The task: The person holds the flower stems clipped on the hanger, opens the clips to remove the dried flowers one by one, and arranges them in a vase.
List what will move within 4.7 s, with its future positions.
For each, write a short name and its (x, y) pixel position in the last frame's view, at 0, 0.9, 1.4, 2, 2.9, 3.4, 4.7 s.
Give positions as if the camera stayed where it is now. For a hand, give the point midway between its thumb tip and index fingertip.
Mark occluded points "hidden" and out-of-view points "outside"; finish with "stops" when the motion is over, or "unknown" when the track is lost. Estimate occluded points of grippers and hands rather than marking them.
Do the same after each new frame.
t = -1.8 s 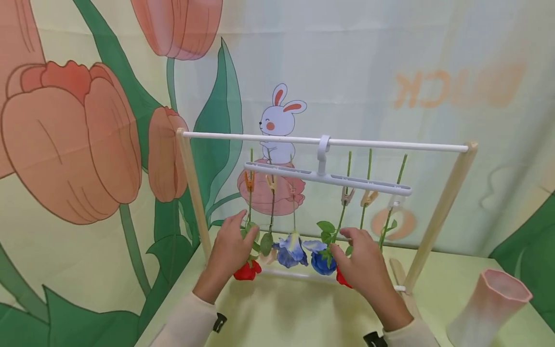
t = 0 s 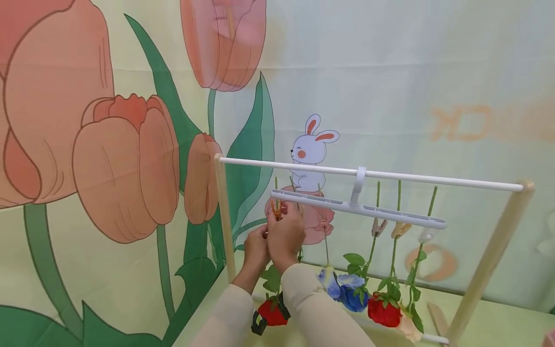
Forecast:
red rose: (274, 275) (271, 280) (265, 272) (258, 260) (233, 252) (250, 244) (307, 197)
left hand: (276, 226) (274, 231) (269, 226) (266, 223) (289, 227) (309, 237) (307, 246)
right hand: (276, 202) (276, 206) (278, 206) (281, 207) (316, 215) (318, 238) (359, 237)

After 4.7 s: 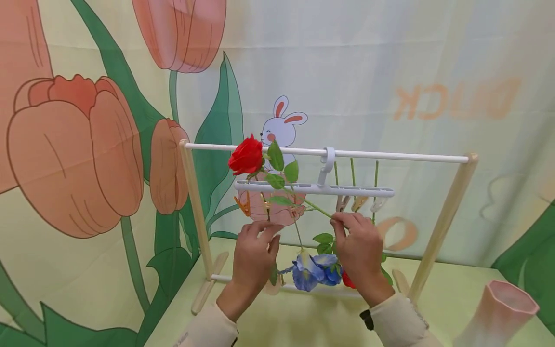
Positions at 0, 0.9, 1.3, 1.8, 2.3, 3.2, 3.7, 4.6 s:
red rose: (276, 179) (400, 164) (453, 170) (514, 193) (511, 248) (505, 252) stops
peach rose with dark stem: (272, 273) (272, 273) (272, 273) (272, 273) (272, 273) (272, 273) (272, 273) (255, 262)
left hand: (280, 227) (271, 221) stops
right hand: (328, 214) (409, 220) (456, 228) (491, 253) (504, 264) (413, 237) (351, 222) (270, 197)

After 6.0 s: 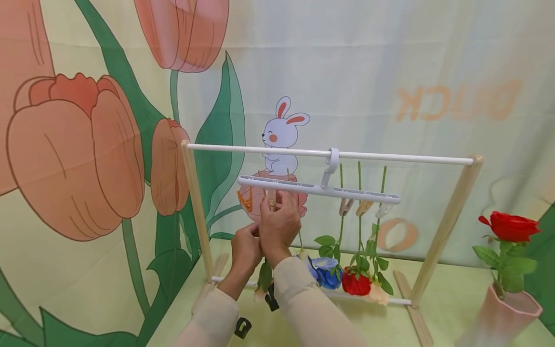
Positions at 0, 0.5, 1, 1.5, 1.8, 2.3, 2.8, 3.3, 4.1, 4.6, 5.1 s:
peach rose with dark stem: (265, 270) (265, 277) (265, 279) (265, 280) (259, 262) (217, 251) (227, 244) (245, 218) (360, 179) (444, 176) (501, 192)
left hand: (268, 226) (268, 234) (270, 240) (271, 243) (269, 237) (271, 228) (283, 233) (293, 233) (296, 217) stops
right hand: (272, 192) (271, 193) (268, 191) (268, 192) (277, 191) (285, 213) (292, 231) (305, 226) (383, 222) (450, 228) (504, 247)

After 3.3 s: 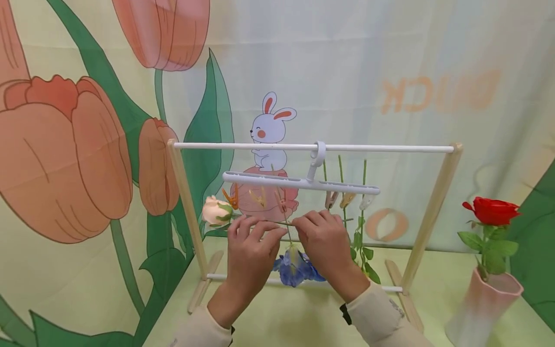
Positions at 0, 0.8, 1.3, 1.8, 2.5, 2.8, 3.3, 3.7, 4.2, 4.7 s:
peach rose with dark stem: (232, 215) (345, 172) (426, 165) (480, 179) (483, 244) stops
blue iris: (293, 262) (293, 262) (293, 262) (293, 262) (293, 262) (293, 262) (293, 262) (285, 259) (279, 264) (277, 266)
left hand: (282, 227) (286, 212) (290, 216) (287, 216) (288, 216) (287, 216) (287, 216) (286, 216) stops
right hand: (294, 220) (370, 213) (434, 216) (485, 232) (489, 241) (450, 229) (358, 211) (298, 196) (281, 193) (280, 191)

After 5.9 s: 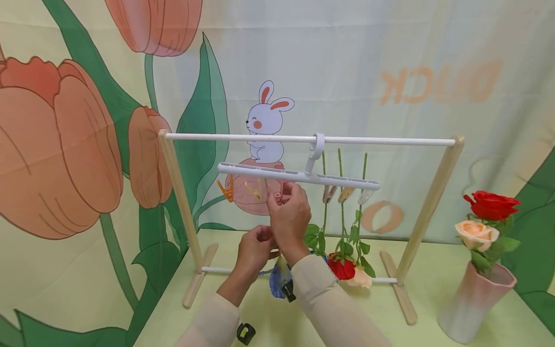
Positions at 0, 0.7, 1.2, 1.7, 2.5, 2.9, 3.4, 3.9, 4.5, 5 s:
blue iris: (280, 276) (280, 275) (281, 271) (252, 254) (232, 244) (244, 232) (317, 193) (406, 183) (506, 182) (538, 198)
left hand: (279, 229) (278, 233) (279, 238) (273, 230) (282, 232) (292, 232) (305, 236) (320, 216) (326, 208) (327, 211)
right hand: (277, 187) (277, 187) (285, 188) (309, 197) (288, 231) (299, 226) (353, 216) (417, 217) (487, 223) (505, 231)

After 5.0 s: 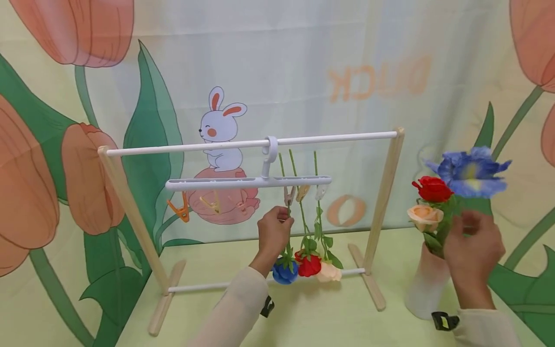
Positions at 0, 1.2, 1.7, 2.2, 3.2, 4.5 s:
blue iris: (470, 177) (457, 254) stops
blue rose: (285, 256) (287, 263) (285, 268) (284, 269) (277, 278) (246, 265)
left hand: (291, 211) (293, 216) (291, 218) (290, 219) (284, 235) (272, 240)
right hand: (447, 211) (323, 201) (292, 196) (291, 196) (291, 196) (308, 198)

